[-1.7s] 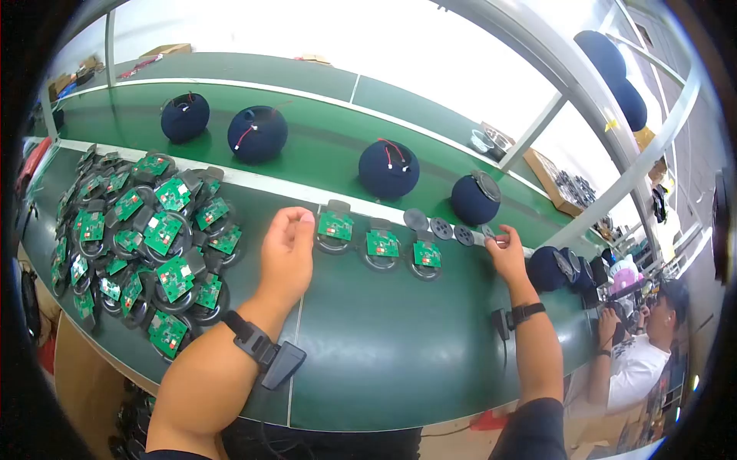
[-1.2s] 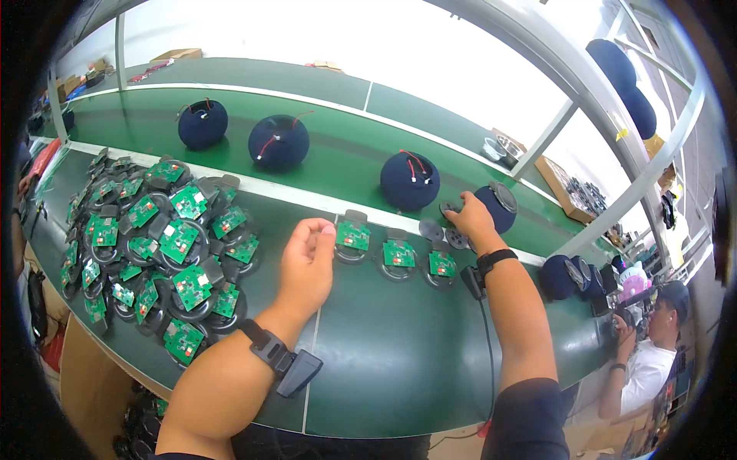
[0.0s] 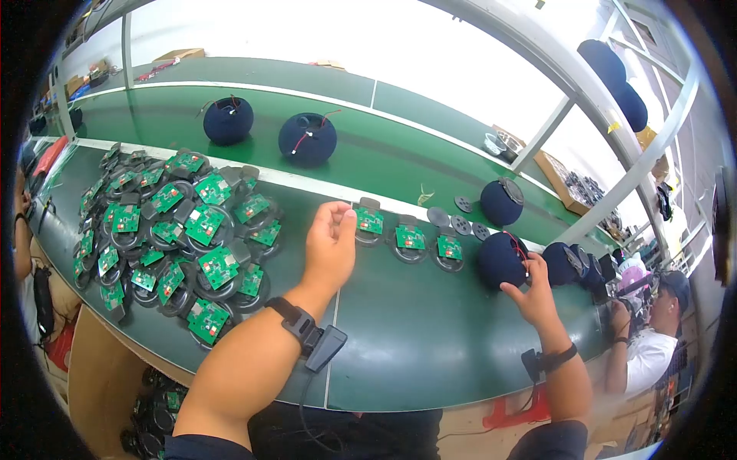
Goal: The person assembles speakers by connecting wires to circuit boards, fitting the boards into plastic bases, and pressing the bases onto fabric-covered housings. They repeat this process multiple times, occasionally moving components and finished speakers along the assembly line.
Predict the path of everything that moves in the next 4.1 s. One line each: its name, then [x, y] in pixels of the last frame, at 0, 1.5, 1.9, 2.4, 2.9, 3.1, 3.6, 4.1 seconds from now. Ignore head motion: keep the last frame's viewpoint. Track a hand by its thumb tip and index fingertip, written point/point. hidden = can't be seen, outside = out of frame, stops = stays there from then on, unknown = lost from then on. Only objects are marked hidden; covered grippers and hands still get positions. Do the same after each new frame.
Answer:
navy fabric speaker housing: [307, 139] [373, 136] [563, 253] [546, 278] stops
navy fabric speaker housing: [228, 120] [228, 120] [228, 120] [228, 120] [228, 120] [228, 120] [236, 120] [250, 123]
left hand: [352, 214]/[352, 210] [341, 208]/[344, 206] [346, 209]/[347, 206] [349, 210]/[349, 208] [342, 208]/[348, 232] [318, 205]/[327, 202] [295, 208]/[301, 199] [292, 204]/[305, 196]
right hand: [503, 288]/[521, 266] [381, 176]/[402, 132] [554, 284]/[582, 255] [549, 290]/[568, 258] [300, 145]/[306, 115] [264, 142]/[271, 114] [249, 145]/[256, 114] [261, 139]/[274, 110]

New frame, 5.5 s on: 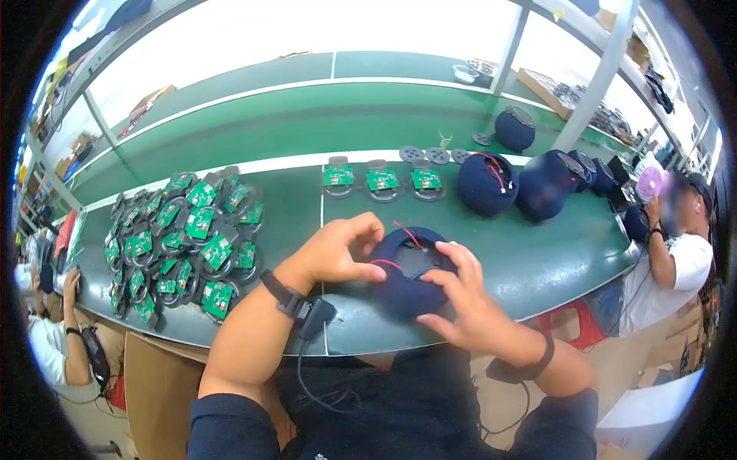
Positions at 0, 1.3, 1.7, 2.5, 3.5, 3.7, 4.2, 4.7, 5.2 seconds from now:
navy fabric speaker housing: [409, 273] [381, 262] stops
plastic base with green circuit board: [427, 182] [424, 180] [438, 184] [337, 196] [343, 212] [353, 224] [359, 228] stops
left hand: [384, 282]/[375, 243] [319, 181]/[325, 181] [310, 176]/[312, 169] [320, 192]/[308, 167] [332, 205]/[313, 180] [347, 215]/[330, 185] [356, 223]/[339, 188] [366, 225]/[351, 189] [360, 219]/[342, 186]
right hand: [425, 319]/[427, 277] [413, 192]/[431, 160] [425, 196]/[445, 173] [420, 256]/[417, 244] [385, 246]/[380, 224] [389, 243]/[393, 206] [391, 244]/[389, 210] [396, 247]/[393, 235] [392, 237]/[391, 228]

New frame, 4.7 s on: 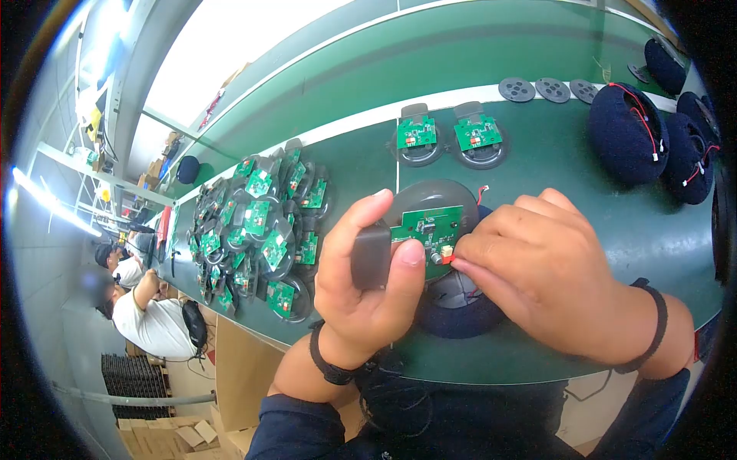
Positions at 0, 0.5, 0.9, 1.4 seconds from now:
plastic base with green circuit board: [426, 237] [421, 234] [423, 235] [407, 251]
left hand: [417, 247]/[375, 192] [406, 238]/[365, 185] [408, 238]/[370, 184] [380, 258]/[327, 212]
right hand: [477, 274]/[470, 258] [467, 262]/[464, 249] [471, 266]/[470, 251] [478, 251]/[491, 243]

